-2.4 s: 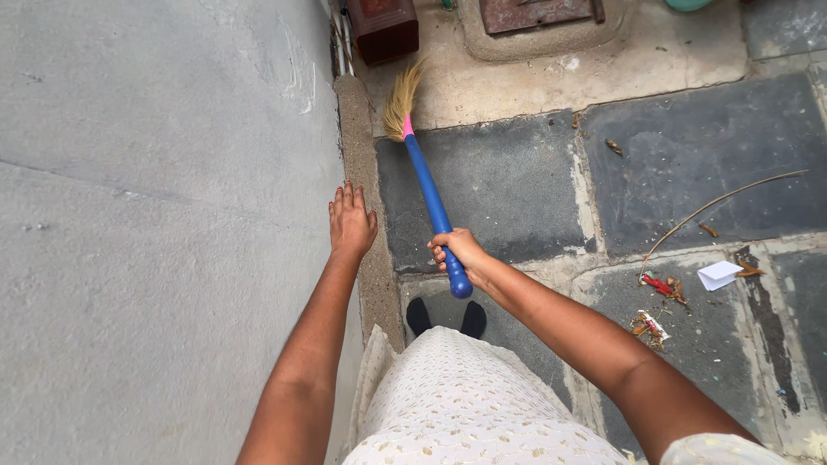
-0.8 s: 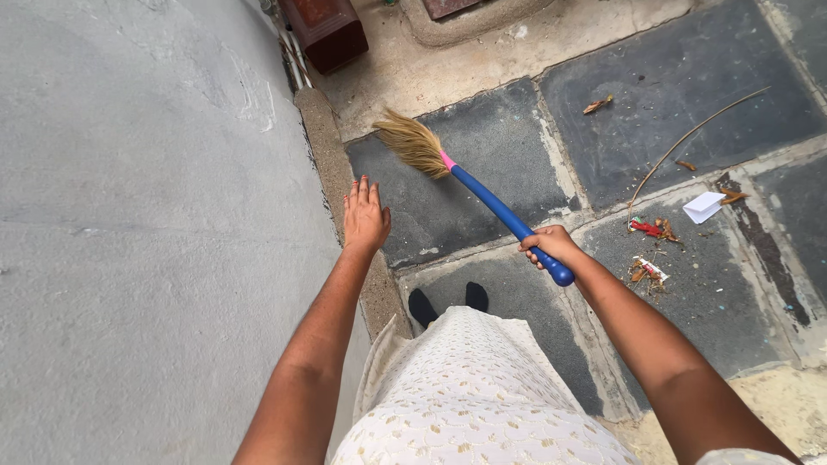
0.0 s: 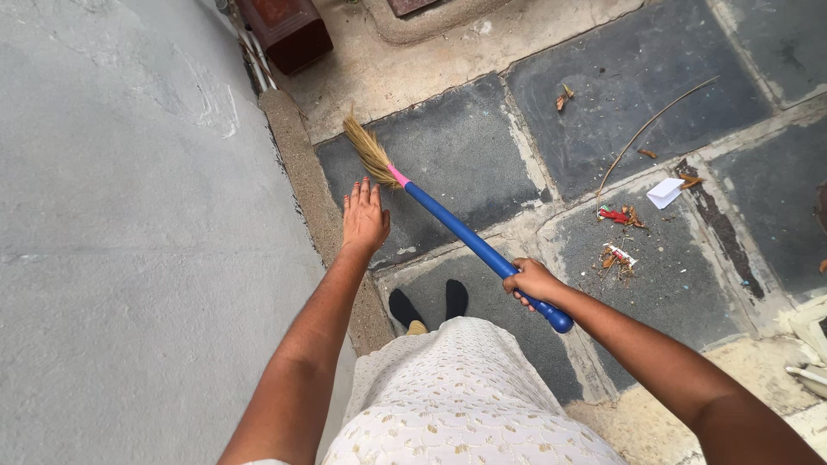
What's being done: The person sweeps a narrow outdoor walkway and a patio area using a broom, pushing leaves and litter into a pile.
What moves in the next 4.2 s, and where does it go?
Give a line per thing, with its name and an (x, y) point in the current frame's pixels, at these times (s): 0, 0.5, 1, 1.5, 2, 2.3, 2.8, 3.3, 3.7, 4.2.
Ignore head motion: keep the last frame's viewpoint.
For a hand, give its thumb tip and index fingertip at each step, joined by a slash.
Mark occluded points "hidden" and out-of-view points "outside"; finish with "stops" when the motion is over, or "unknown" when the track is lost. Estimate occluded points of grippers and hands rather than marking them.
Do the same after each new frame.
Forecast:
grass broom with blue handle: (432, 207) (529, 168) (452, 65) outside outside outside (344, 25) outside (381, 39) (465, 33)
left hand: (384, 212)/(372, 184) (379, 206)/(367, 177) (352, 164)/(337, 138) (263, 57)/(250, 27) (256, 54)/(241, 29) (265, 69)/(249, 46) (280, 70)/(267, 48) (296, 67)/(285, 43) (291, 72)/(282, 46) (327, 72)/(324, 46)
right hand: (508, 289)/(508, 280) (554, 239)/(556, 240) (445, 141)/(447, 141) (319, 22)/(323, 21) (263, 12)/(266, 12) outside (360, 76)/(367, 79) (322, 47)/(333, 60) (404, 90)/(411, 95) (460, 105)/(472, 118)

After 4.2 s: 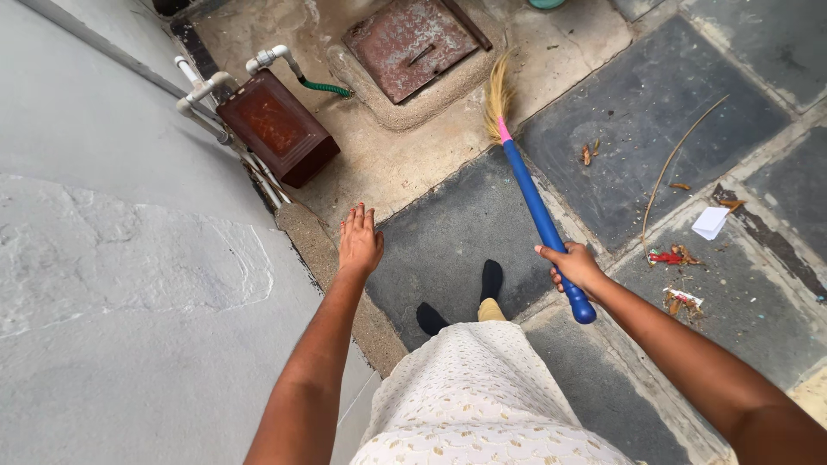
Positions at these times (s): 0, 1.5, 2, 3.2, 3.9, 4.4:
grass broom with blue handle: (522, 174) (624, 213) (562, 71) (450, 104) (452, 97) (532, 97)
left hand: (378, 234)/(368, 208) (438, 180)/(432, 153) (469, 144)/(463, 115) (462, 115)/(449, 101) (471, 111)/(460, 92) (485, 108)/(477, 87)
right hand: (538, 252)/(549, 258) (760, 289)/(792, 292) (572, 151)/(574, 169) (451, 125)/(442, 134) (465, 137)/(468, 144) (540, 136)/(540, 145)

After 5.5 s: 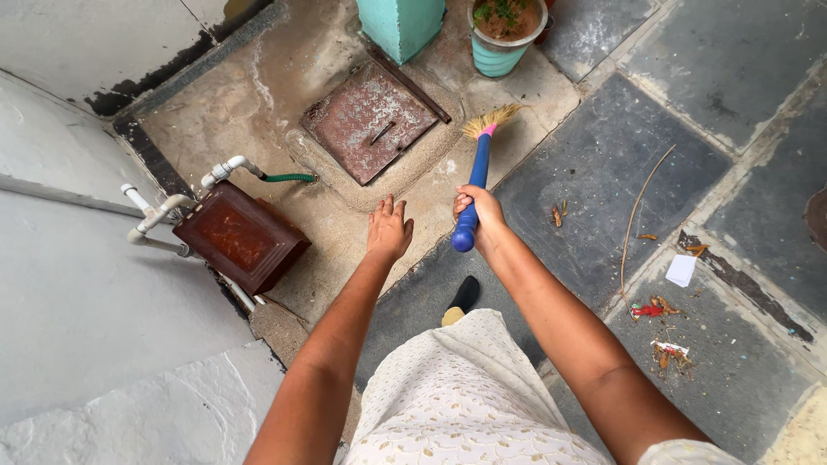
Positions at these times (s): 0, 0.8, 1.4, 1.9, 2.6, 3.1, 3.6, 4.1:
grass broom with blue handle: (481, 155) (457, 46) (482, 89) (487, 121) (550, 134) (578, 147) (558, 97) (598, 90)
left hand: (411, 219)/(401, 198) (398, 144)/(387, 128) (404, 125)/(396, 104) (421, 121)/(418, 96) (434, 117)/(429, 91) (469, 117)/(469, 91) (459, 119)/(455, 96) (453, 120)/(449, 97)
right hand: (459, 185)/(462, 188) (432, 70)/(437, 73) (471, 130)/(474, 131) (482, 193)/(487, 192) (546, 215)/(552, 212) (581, 214)/(587, 211) (550, 165)/(555, 165) (567, 144)/(572, 147)

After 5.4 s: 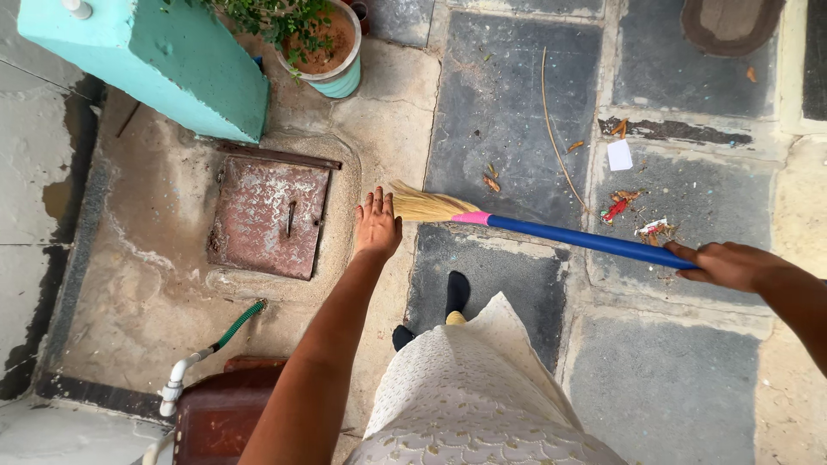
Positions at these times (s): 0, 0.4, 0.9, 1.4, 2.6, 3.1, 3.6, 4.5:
grass broom with blue handle: (523, 226) (584, 156) (538, 106) (513, 115) (459, 142) (493, 248) (489, 173) (555, 281)
curled brown dry leaf: (492, 183) (512, 148) (542, 45) stops
left hand: (399, 216)/(387, 190) (404, 204)/(393, 176) (459, 169)/(455, 137) (400, 140)/(406, 108) (359, 120)/(368, 95) (416, 157)/(430, 134) (392, 154)/(403, 133) (469, 174)/(487, 153)
right hand: (677, 276)/(674, 250) (672, 216)/(677, 207) (527, 198)/(527, 206) (430, 170)/(429, 174) (394, 175)/(393, 178) (429, 219)/(428, 221) (439, 218)/(439, 222) (514, 264)/(513, 265)

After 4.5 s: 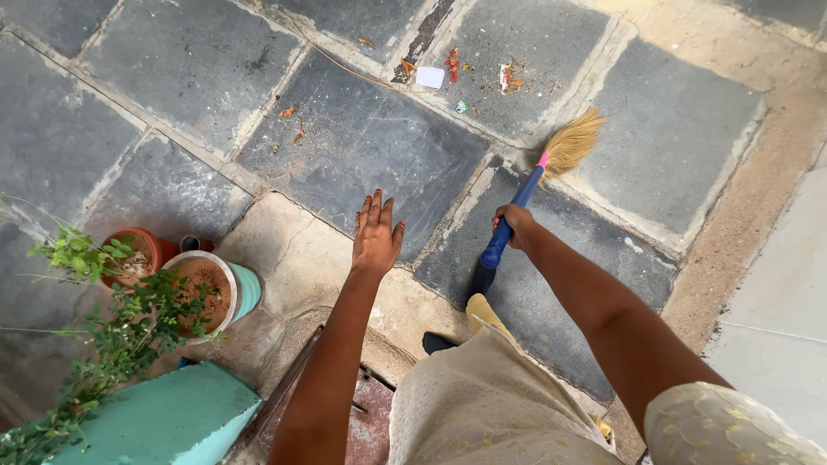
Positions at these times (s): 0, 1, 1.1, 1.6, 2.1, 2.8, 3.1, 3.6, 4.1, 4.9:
grass broom with blue handle: (529, 186) (563, 84) (602, 81) (551, 100) (441, 75) (626, 29) (540, 38) (445, 15) outside outside
crumpled red wrapper: (454, 65) (454, 65) (454, 65) (454, 65) outside (303, 30) stops
red and white printed wrapper: (505, 78) (505, 78) (505, 78) (505, 78) (330, 55) (279, 109) stops
left hand: (400, 222)/(388, 197) (469, 125)/(462, 98) (477, 116)/(470, 87) (428, 50)/(419, 19) (407, 41)/(397, 10) (406, 28)/(394, 1) (404, 27)/(390, 2) (421, 6)/outside outside outside
right hand: (496, 214)/(497, 216) (581, 181)/(585, 183) (587, 171)/(592, 175) (534, 163)/(537, 166) (505, 137)/(509, 138) (609, 94)/(613, 98) (547, 108)/(554, 111) (527, 74)/(529, 72) (625, 16)/(631, 20) (519, 14)/(522, 13)

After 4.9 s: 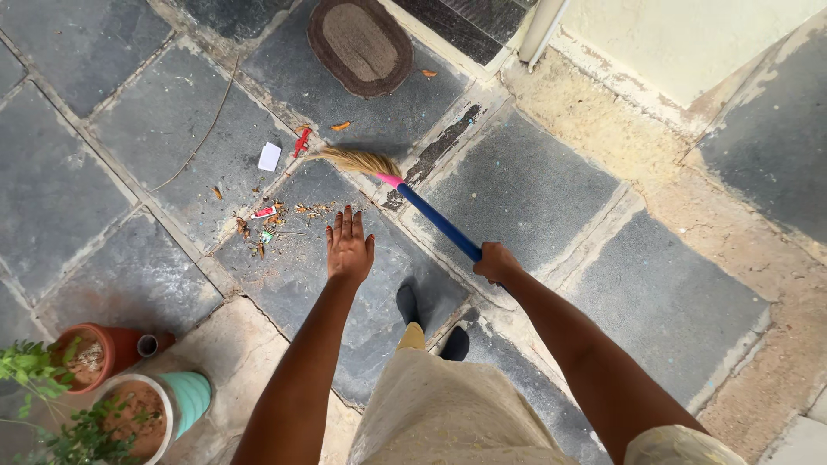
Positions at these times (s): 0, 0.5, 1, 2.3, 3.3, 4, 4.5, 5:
grass broom with blue handle: (420, 204) (470, 130) (413, 146) outside outside outside outside outside
left hand: (371, 236)/(355, 211) (351, 198)/(336, 177) (329, 173)/(314, 153) (337, 33)/(320, 13) (278, 18)/(259, 5) (288, 1)/outside outside (304, 1)/(282, 1)
right hand: (480, 269)/(485, 263) (493, 200)/(500, 201) (515, 185)/(515, 175) (401, 21)/(404, 25) outside outside outside outside

